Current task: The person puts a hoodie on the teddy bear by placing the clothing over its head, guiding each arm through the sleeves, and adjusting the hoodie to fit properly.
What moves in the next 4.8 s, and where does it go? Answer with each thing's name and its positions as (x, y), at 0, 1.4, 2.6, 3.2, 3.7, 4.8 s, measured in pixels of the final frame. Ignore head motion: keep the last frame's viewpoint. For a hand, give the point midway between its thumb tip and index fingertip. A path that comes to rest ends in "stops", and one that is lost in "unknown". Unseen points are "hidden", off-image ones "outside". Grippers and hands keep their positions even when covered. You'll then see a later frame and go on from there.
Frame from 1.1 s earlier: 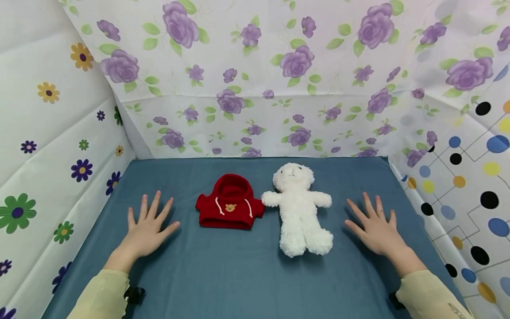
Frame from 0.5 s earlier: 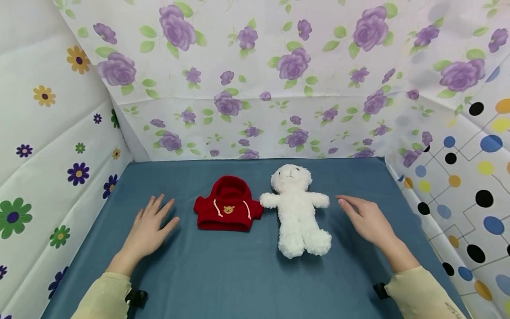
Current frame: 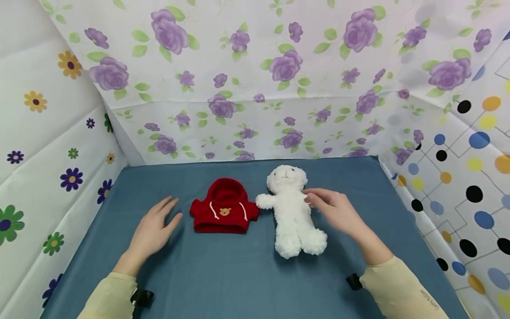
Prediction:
red toy hoodie: (226, 209) (225, 210) (221, 211) (219, 211) (214, 207) (233, 184)
left hand: (180, 206) (198, 221) (194, 221) (192, 219) (193, 216) (217, 198)
right hand: (301, 193) (242, 229) (239, 227) (237, 224) (229, 206) (250, 182)

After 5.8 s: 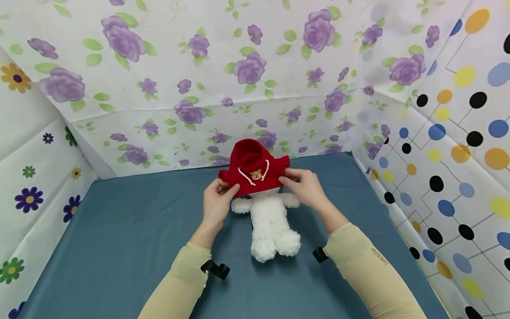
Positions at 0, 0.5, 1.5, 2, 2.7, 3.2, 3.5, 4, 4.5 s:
red toy hoodie: (254, 172) (264, 176) (261, 180) (243, 184) (220, 191) (227, 190) stops
white teddy bear: (269, 214) (269, 214) (264, 218) (244, 226) (219, 232) (229, 231) stops
left hand: (233, 186) (242, 187) (241, 191) (222, 197) (199, 204) (205, 203) (205, 204) (197, 204) (203, 206)
right hand: (279, 174) (287, 179) (280, 189) (262, 194) (241, 200) (249, 197) (250, 196) (247, 198) (244, 201)

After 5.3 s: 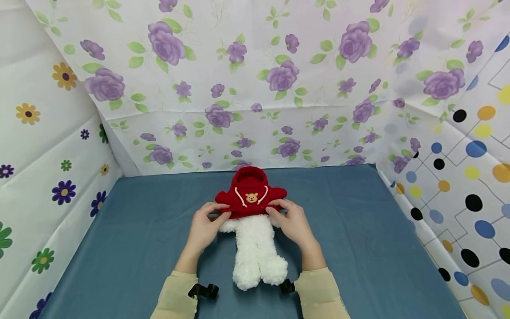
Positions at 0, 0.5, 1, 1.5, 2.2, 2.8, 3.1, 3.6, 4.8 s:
red toy hoodie: (251, 195) (249, 195) (249, 195) (250, 191) (251, 186) (251, 183) (251, 182) (249, 169) (248, 176)
left hand: (228, 208) (227, 209) (227, 210) (231, 197) (235, 190) (233, 184) (233, 182) (231, 178) (230, 193)
right hand: (264, 207) (265, 210) (267, 206) (266, 189) (258, 182) (261, 178) (261, 176) (262, 173) (259, 187)

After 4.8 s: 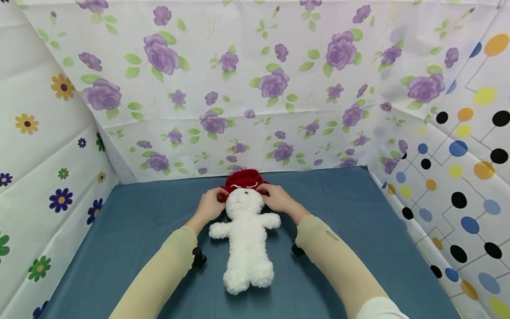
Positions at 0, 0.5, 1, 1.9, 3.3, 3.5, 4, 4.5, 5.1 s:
red toy hoodie: (244, 181) (245, 183) (249, 188) (250, 188) (248, 187) (247, 188) (245, 192) (245, 197) (246, 201)
left hand: (226, 198) (234, 201) (238, 206) (235, 205) (230, 203) (229, 202) (233, 209) (231, 215) (230, 220)
right hand: (255, 191) (250, 196) (256, 203) (260, 203) (260, 202) (256, 203) (249, 207) (252, 212) (257, 217)

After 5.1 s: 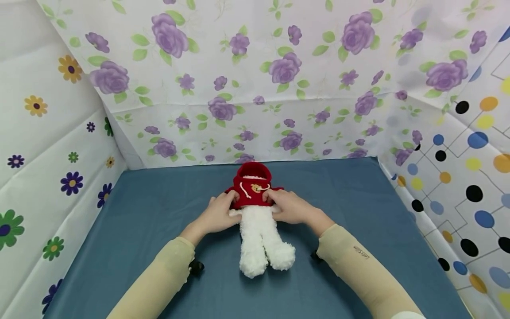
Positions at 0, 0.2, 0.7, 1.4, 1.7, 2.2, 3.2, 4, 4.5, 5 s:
red toy hoodie: (253, 189) (253, 189) (253, 191) (253, 197) (252, 196) (251, 194) (250, 196) stops
white teddy bear: (257, 222) (256, 221) (256, 219) (254, 219) (253, 219) (246, 218) (252, 220) stops
left hand: (237, 207) (236, 210) (236, 208) (229, 211) (228, 211) (226, 198) (227, 203) (236, 204) stops

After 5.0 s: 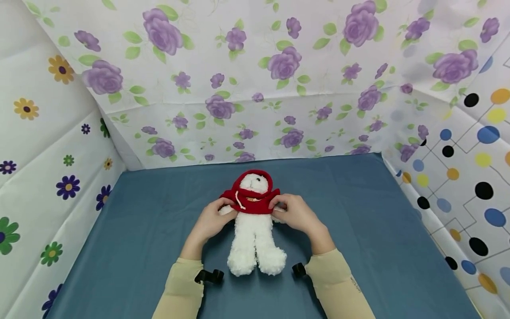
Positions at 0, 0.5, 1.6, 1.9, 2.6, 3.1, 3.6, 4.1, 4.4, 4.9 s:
red toy hoodie: (252, 199) (251, 199) (253, 199) (253, 198) (254, 199) (253, 199) (254, 197) (239, 189) (230, 189) (232, 193)
white teddy bear: (253, 224) (253, 224) (255, 223) (255, 222) (255, 223) (256, 222) (255, 222) (241, 214) (229, 217) (226, 224)
left hand: (233, 207) (231, 211) (238, 212) (240, 212) (243, 214) (242, 215) (239, 212) (223, 208) (211, 209) (214, 208)
right hand: (267, 210) (269, 207) (270, 206) (270, 206) (269, 207) (268, 206) (269, 205) (272, 203) stops

